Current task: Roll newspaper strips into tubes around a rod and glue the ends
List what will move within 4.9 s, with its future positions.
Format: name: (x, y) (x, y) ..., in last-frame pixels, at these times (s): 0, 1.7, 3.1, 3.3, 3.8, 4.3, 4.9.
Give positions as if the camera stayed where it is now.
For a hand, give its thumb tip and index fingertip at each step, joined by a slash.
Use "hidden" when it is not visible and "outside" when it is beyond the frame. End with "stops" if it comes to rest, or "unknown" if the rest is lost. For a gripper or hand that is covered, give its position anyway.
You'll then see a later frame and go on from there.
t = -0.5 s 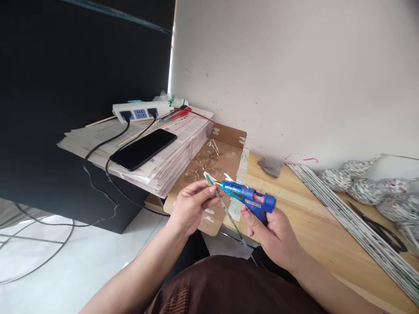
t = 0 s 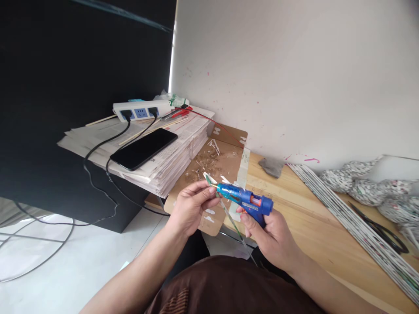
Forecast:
blue hot glue gun: (249, 201) (218, 165) stops
green and white rolled paper tube: (229, 215) (224, 228) (247, 209) (248, 210) (271, 238) (251, 215) (271, 238)
left hand: (215, 189)/(213, 185) (204, 196)/(203, 193) (237, 199)/(237, 194) (239, 201)/(239, 195) (242, 209)/(245, 203) (235, 201)/(232, 198) (241, 204)/(239, 201)
right hand: (242, 217)/(239, 215) (218, 157)/(211, 170) (247, 216)/(246, 218) (253, 214)/(249, 224) (254, 216)/(249, 233) (254, 217)/(249, 227) (258, 218)/(255, 234)

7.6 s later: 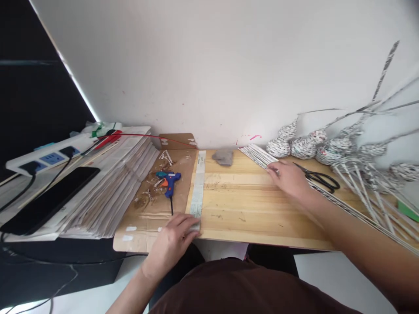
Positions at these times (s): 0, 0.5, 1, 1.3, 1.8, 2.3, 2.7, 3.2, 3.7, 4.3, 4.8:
blue hot glue gun: (171, 180) (171, 180) (171, 180) (168, 181) (161, 183) stops
flat newspaper strip: (198, 188) (198, 188) (198, 188) (198, 185) (199, 182) (199, 177) (200, 178) (201, 204) (206, 217) (217, 203) (220, 206)
left hand: (196, 233)/(200, 221) (191, 229)/(196, 225) (190, 219)/(186, 220) (180, 216)/(180, 224) (150, 208)/(151, 212) (188, 189)/(196, 194) (194, 200)/(193, 195) (168, 221)/(178, 238) (177, 261)/(178, 273) (199, 262)/(200, 267) (200, 259)/(207, 256)

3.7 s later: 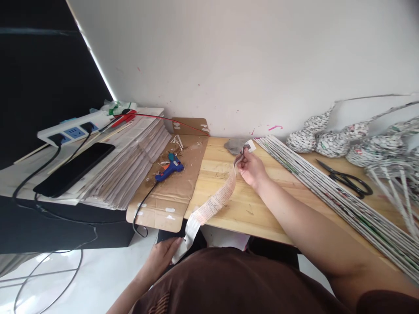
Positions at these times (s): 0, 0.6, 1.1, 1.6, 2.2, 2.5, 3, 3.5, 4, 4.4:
flat newspaper strip: (213, 205) (226, 194) (228, 196) (231, 198) (220, 197) (224, 196) (229, 196) stops
left hand: (182, 240)/(182, 251) (202, 245)/(202, 249) (204, 243)/(211, 241) (200, 219)/(207, 221) (210, 191)/(221, 180) (201, 171)/(200, 153) (234, 147)/(235, 139) (239, 150)/(236, 152) (235, 159)/(238, 158) (224, 158)/(227, 156)
right hand: (243, 147)/(242, 153) (243, 148)/(242, 151) (240, 149)/(239, 153) (234, 155)/(235, 158) (225, 163)/(223, 166) (230, 156)/(226, 160) (236, 157)/(234, 161) (238, 154)/(236, 158) (242, 152)/(239, 157) (244, 150)/(240, 151)

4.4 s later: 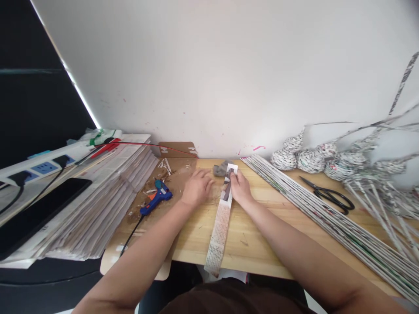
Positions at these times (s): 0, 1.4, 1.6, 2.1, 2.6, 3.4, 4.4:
flat newspaper strip: (221, 222) (215, 239) (214, 254) (215, 246) (216, 222) (223, 223) (220, 225)
gray cloth: (221, 169) (221, 169) (221, 169) (221, 169) (226, 165) (224, 160) (225, 160)
left hand: (213, 183)/(216, 179) (220, 176)/(225, 173) (217, 175)/(221, 177) (218, 175)/(222, 176) (215, 168)/(218, 171) (222, 173)/(223, 174) (224, 176)/(226, 178)
right hand: (232, 173)/(228, 173) (197, 189)/(192, 190) (178, 211)/(175, 214) (174, 225)/(170, 207) (224, 173)/(223, 165) (231, 165)/(228, 166) (235, 172)/(231, 166)

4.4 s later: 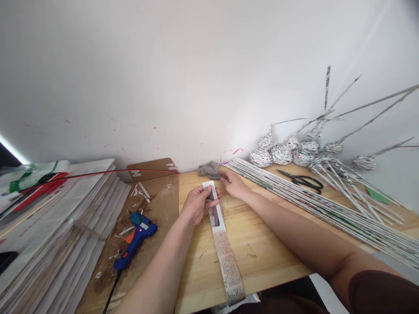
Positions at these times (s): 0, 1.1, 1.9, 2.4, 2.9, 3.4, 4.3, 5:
left hand: (213, 187)/(216, 189) (221, 189)/(223, 190) (223, 190)/(223, 192) (224, 192)/(225, 193) (220, 189)/(224, 189) (221, 191)/(223, 191) (224, 192)/(226, 195) (219, 189)/(220, 193)
right hand: (222, 179)/(216, 174) (220, 189)/(218, 196) (221, 190)/(219, 196) (222, 190)/(220, 195) (223, 185)/(218, 191) (223, 189)/(222, 198) (222, 191)/(221, 197) (219, 174)/(217, 182)

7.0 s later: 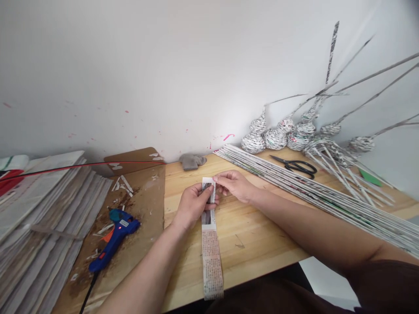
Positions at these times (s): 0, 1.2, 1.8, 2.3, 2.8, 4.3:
left hand: (217, 186)/(218, 189) (215, 184)/(215, 191) (214, 184)/(217, 190) (218, 187)/(220, 192) (215, 185)/(217, 190) (222, 195)/(218, 195)

